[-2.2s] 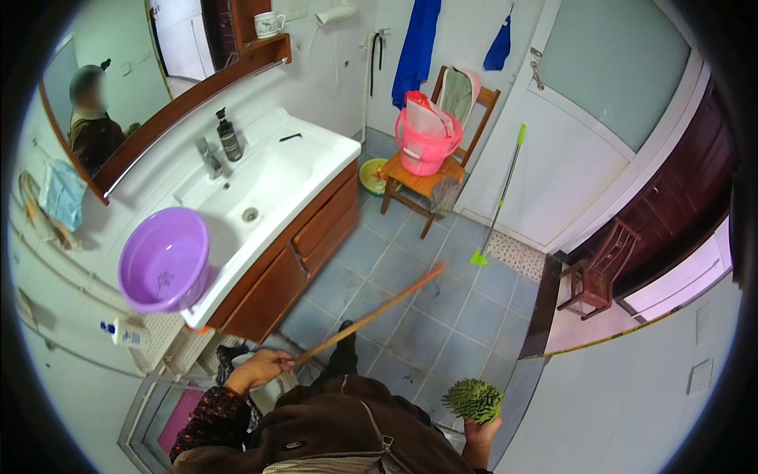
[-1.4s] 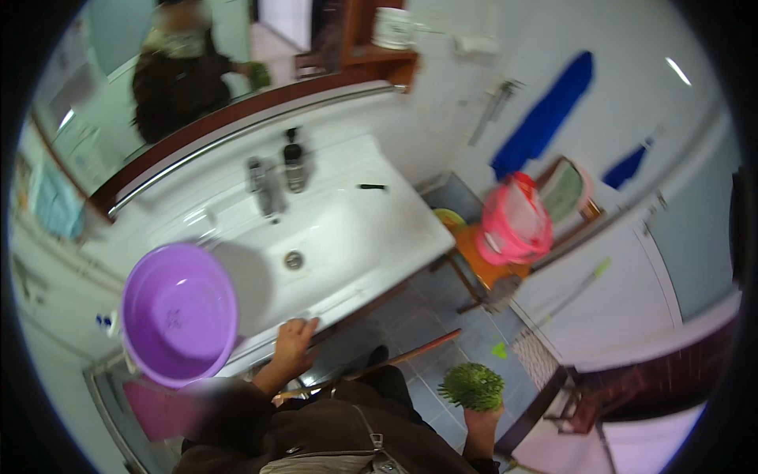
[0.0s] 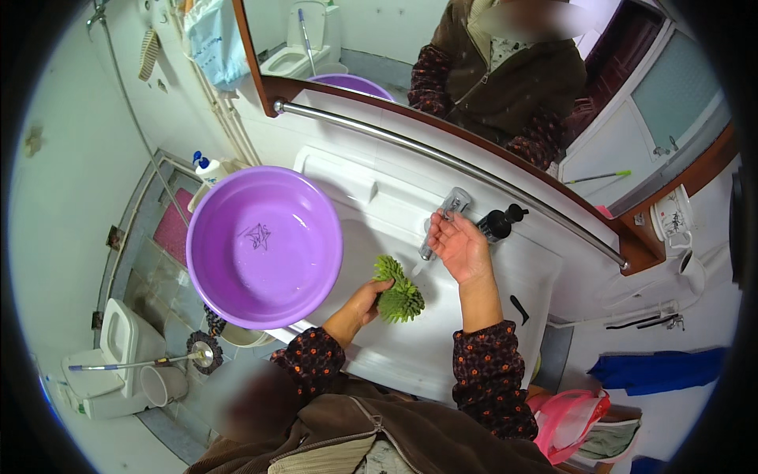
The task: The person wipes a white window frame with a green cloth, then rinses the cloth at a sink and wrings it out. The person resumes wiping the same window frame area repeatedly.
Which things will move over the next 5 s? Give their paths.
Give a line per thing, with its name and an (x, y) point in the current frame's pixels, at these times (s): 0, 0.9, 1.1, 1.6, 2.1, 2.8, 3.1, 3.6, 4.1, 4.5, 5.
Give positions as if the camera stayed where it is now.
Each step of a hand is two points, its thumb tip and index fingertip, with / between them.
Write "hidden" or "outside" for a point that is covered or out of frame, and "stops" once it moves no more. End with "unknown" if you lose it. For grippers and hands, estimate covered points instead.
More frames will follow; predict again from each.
green chenille cloth: (398, 293) (424, 285) (417, 303) (405, 316) (417, 295) (415, 305) (408, 288) (408, 298) (399, 294) (393, 284) (388, 278)
left hand: (392, 280)/(401, 279) (401, 278)/(413, 286) (409, 280)/(415, 286) (410, 281)/(417, 290) (409, 267)/(409, 279) (406, 281)/(412, 288) (414, 283)/(415, 294) (399, 260)/(400, 266) (391, 266)/(398, 274) (404, 278)/(403, 276) (398, 274)/(408, 280)
right hand: (456, 215)/(440, 216) (395, 277)/(402, 279) (439, 274)/(437, 270) (414, 275)/(418, 272) (432, 282)/(431, 272) (420, 272)/(427, 273) (403, 280)/(410, 277) (413, 289)/(414, 276) (396, 291)/(404, 277) (391, 282)/(399, 277) (387, 278)/(396, 274)

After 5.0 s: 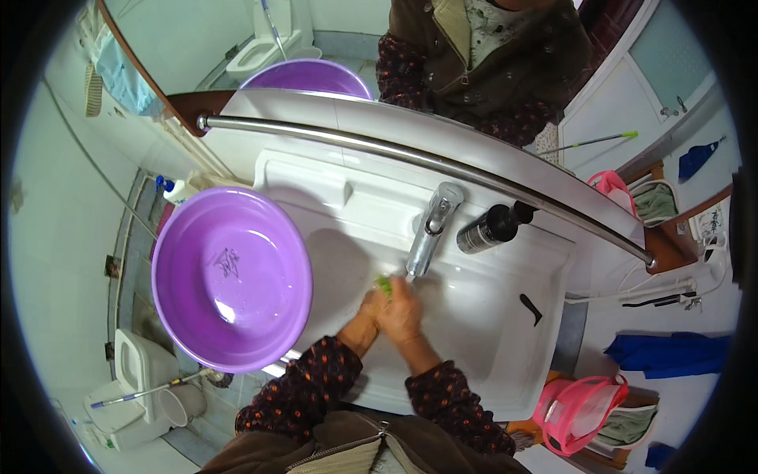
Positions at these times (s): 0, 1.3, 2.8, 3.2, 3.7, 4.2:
green chenille cloth: (385, 286) (403, 312) (400, 322) (407, 315) (414, 296) (392, 301)
left hand: (396, 280)/(408, 285) (399, 263)/(412, 274) (400, 284)/(406, 291) (402, 281)/(411, 291) (382, 275)/(400, 290) (389, 284)/(404, 296)
right hand: (383, 287)/(393, 282) (421, 289)/(410, 296) (400, 278)/(407, 286) (423, 274)/(421, 275) (434, 292)/(438, 276) (385, 298)/(395, 296)

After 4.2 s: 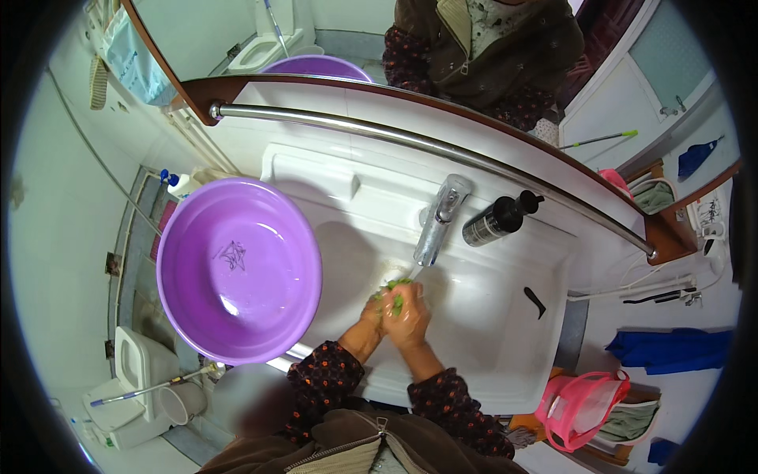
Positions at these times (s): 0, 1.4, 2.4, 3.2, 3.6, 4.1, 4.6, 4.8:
green chenille cloth: (393, 295) (389, 304) (395, 328) (438, 354) (445, 342) (416, 331) (423, 348) (421, 354)
left hand: (390, 279)/(405, 290) (404, 313)/(409, 300) (381, 341)/(388, 320) (440, 376)/(452, 368) (461, 361)/(465, 353) (440, 348)/(443, 332) (438, 378)/(446, 362) (425, 392)/(446, 379)
right hand: (387, 292)/(396, 289) (400, 327)/(409, 303) (421, 312)/(425, 302) (444, 348)/(423, 318) (435, 312)/(426, 311) (407, 300)/(404, 300) (419, 320)/(410, 304) (431, 344)/(393, 328)

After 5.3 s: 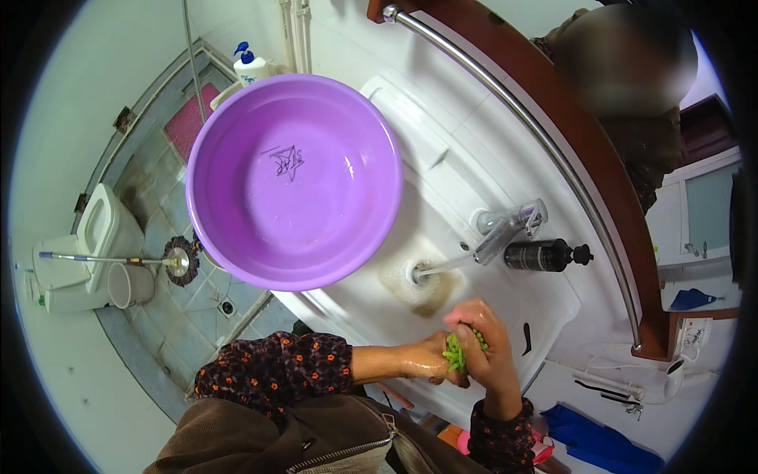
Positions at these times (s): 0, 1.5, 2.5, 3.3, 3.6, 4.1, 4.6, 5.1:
green chenille cloth: (459, 348) (407, 319) (367, 319) (373, 329) (276, 315) (148, 381) (129, 354) (122, 344)
chrome faucet lever: (528, 218) (528, 218) (528, 218) (528, 218) (528, 218) (528, 218) (528, 218) (514, 186)
left hand: (464, 382)/(467, 368) (390, 329)/(393, 305) (356, 325)/(354, 302) (365, 341)/(356, 317) (282, 341)/(271, 307) (151, 385)/(149, 373) (125, 356)/(129, 350) (116, 346)/(121, 344)
right hand: (459, 326)/(451, 322) (453, 300)/(447, 293) (413, 290)/(419, 276) (396, 350)/(395, 326) (296, 330)/(291, 307) (336, 236)/(336, 215) (528, 178)/(545, 160) (531, 198)/(543, 182)

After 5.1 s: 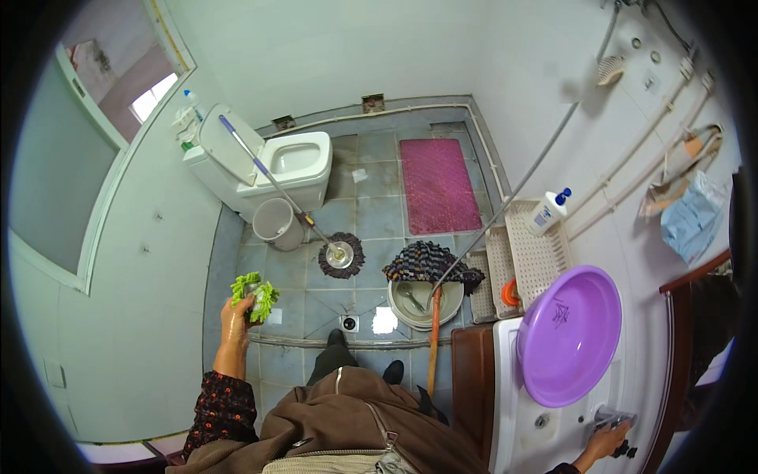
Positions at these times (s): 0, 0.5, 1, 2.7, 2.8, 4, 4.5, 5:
green chenille cloth: (253, 296) (274, 239) (254, 175) (333, 66) (331, 67) (174, 88) (151, 113) (164, 108)
left hand: (248, 294)/(250, 293) (256, 233)/(263, 239) (252, 173)/(257, 176) (266, 102)/(264, 108) (263, 102)/(262, 108) (172, 87)/(167, 92) (146, 111)/(140, 118) (173, 99)/(168, 103)
right hand: (614, 428)/(629, 422) (570, 300)/(574, 294) (381, 194)/(386, 193) (335, 62)/(334, 69) (332, 62)/(331, 69) (190, 80)/(185, 79) (183, 91)/(180, 89) (184, 89)/(182, 88)

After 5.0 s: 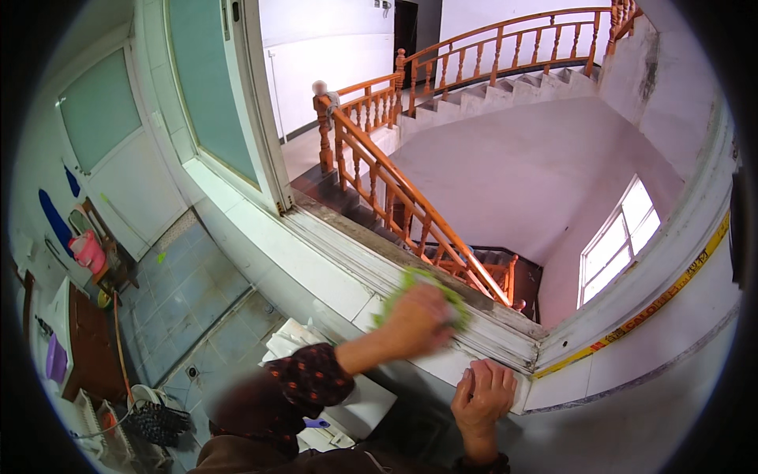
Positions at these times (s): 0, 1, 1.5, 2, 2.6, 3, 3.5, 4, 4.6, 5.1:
green chenille cloth: (426, 302) (373, 261) (290, 216) (269, 205) (297, 233) (278, 228) (287, 224) (348, 256) (319, 262) (302, 247)
left hand: (451, 332)/(446, 316) (361, 273)/(371, 258) (318, 223)/(305, 224) (268, 203)/(265, 200) (310, 233)/(311, 230) (302, 226)/(299, 220) (300, 236)/(308, 226) (343, 266)/(361, 250) (329, 257)/(336, 253) (308, 242)/(311, 237)

